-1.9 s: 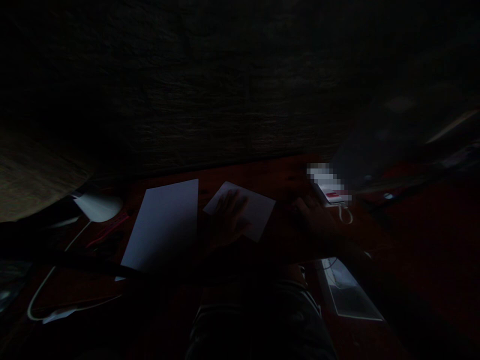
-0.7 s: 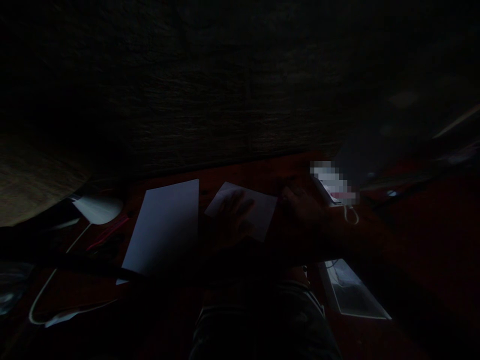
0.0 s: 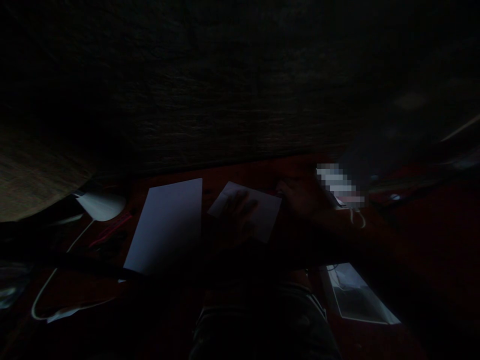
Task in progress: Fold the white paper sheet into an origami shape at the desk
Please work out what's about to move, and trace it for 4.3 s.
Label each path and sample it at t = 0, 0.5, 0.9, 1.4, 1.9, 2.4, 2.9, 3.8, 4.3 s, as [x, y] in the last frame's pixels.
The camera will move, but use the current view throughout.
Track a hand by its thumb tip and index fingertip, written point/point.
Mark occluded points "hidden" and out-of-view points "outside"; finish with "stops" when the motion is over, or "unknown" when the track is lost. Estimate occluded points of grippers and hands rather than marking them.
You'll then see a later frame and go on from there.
small red paper cutter: [281, 191] [282, 192] [285, 190] [310, 206] [303, 203] [296, 201] [291, 198] [270, 186] [264, 186]
left hand: [254, 226]/[256, 207] [255, 226]/[257, 204] [253, 221]/[253, 202] [252, 212]/[254, 200] [256, 229]/[254, 202] [255, 229]/[257, 205] [255, 231]/[254, 202] [249, 222]/[246, 200] [249, 223]/[246, 200]
right hand: [282, 194]/[275, 192] [281, 192]/[277, 190] [281, 190]/[281, 189] [314, 209]/[311, 205] [335, 238]/[320, 230] [337, 237]/[324, 229] [292, 202]/[286, 199] [271, 188]/[268, 188] [262, 188]/[259, 188]

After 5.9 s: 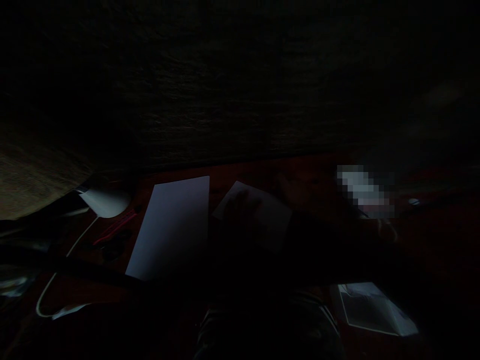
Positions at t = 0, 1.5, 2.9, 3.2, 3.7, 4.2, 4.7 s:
creased white paper square: [255, 215] [263, 225] [258, 234] [263, 208] [255, 214] [250, 221] [250, 227]
small flat white paper sheet: hidden [266, 195] [248, 197] [233, 218] hidden hidden hidden
right hand: [273, 186]/[273, 184] [297, 176]/[293, 170] [260, 215]/[256, 192] [267, 196]/[263, 181] [266, 203]/[250, 188] unknown

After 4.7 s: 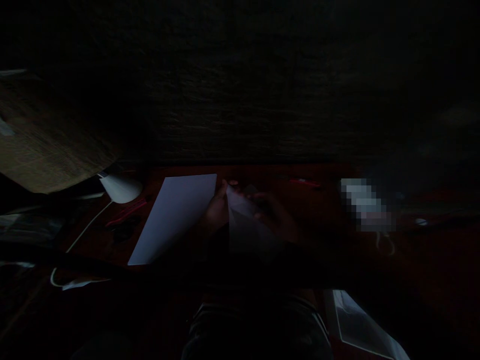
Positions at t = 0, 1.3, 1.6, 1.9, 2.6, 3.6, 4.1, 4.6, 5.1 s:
creased white paper square: [251, 225] [255, 222] [253, 222] [253, 222] [261, 219] [270, 216] [288, 191] [281, 197] [287, 191]
left hand: [227, 175]/[235, 184] [237, 182]/[241, 182] [234, 182]/[238, 182] [235, 181]/[238, 182] [236, 192]/[227, 182] [241, 204]/[245, 192] [237, 199]/[238, 188] [238, 198]/[247, 189] [249, 218]/[255, 204]
right hand: [254, 215]/[250, 198] [254, 215]/[249, 192] [251, 220]/[246, 193] [252, 218]/[245, 193] [269, 212]/[258, 193] [287, 195]/[270, 186] [298, 184]/[292, 182] [292, 189]/[286, 183] [299, 186]/[292, 180]

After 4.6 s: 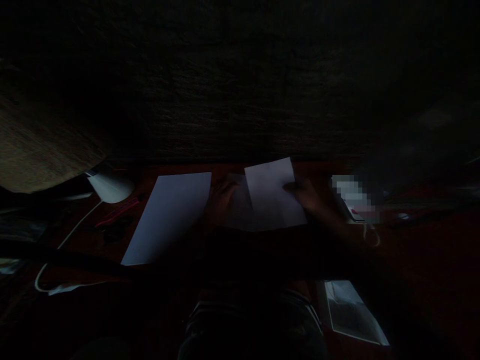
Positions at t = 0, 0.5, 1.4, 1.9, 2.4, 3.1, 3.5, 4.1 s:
creased white paper square: [275, 194] [281, 188] [289, 178] [283, 183] [279, 186] [269, 202] [267, 204] [261, 209]
small flat white paper sheet: [239, 204] [246, 205] [252, 200] [247, 200] [240, 184] stops
left hand: [234, 196]/[242, 186] [245, 215]/[250, 201] [268, 238]/[277, 223] [267, 235]/[271, 224] unknown
right hand: [286, 187]/[280, 180] [292, 183]/[285, 178] [297, 177]/[299, 176] [291, 179]/[293, 178] [290, 179]/[290, 179] [275, 186]/[272, 181] [273, 191]/[266, 179] [263, 203]/[255, 202]

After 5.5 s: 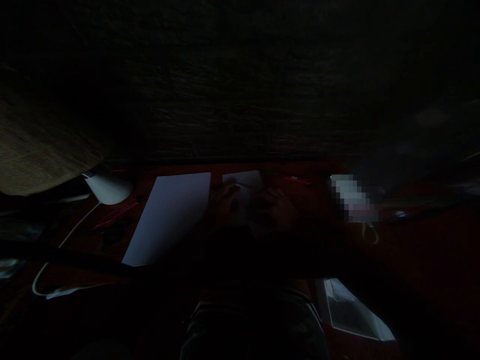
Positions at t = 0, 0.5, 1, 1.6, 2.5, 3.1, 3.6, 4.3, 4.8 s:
left hand: [237, 203]/[242, 189] [237, 202]/[241, 189] [237, 203]/[240, 190] [235, 203]/[241, 191] [244, 204]/[241, 190] [246, 210]/[241, 191] stops
right hand: [257, 219]/[245, 211] [256, 218]/[245, 212] [256, 219]/[247, 214] [257, 219]/[247, 214] [256, 219]/[244, 213] [262, 220]/[248, 216] [291, 221]/[275, 205] [295, 219]/[283, 212] [283, 203]/[277, 203]

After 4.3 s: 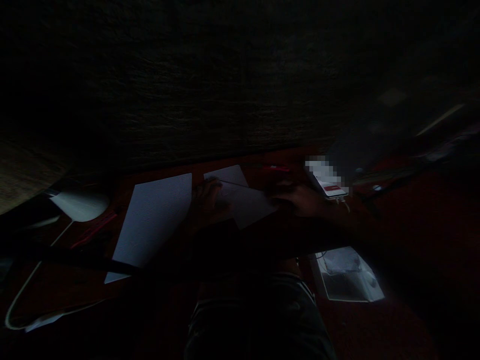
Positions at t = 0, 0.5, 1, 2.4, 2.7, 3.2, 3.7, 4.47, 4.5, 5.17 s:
creased white paper square: [248, 205] [248, 204] [250, 204] [249, 205] [248, 204] [247, 198] stops
left hand: [231, 206]/[223, 187] [230, 206]/[226, 187] [231, 206]/[227, 187] [230, 209]/[249, 204] [231, 209]/[248, 205] [233, 215]/[238, 204] [237, 204]/[237, 202] [235, 204]/[242, 187] [235, 205]/[244, 189] [236, 208]/[251, 202]
right hand: [278, 206]/[266, 201] [265, 193]/[261, 194] [266, 189]/[263, 193] [276, 197]/[262, 198] [268, 194]/[262, 198] [264, 191]/[262, 194] [263, 188]/[261, 189] [265, 188]/[261, 186] [266, 188]/[261, 185] [254, 196]/[259, 175]

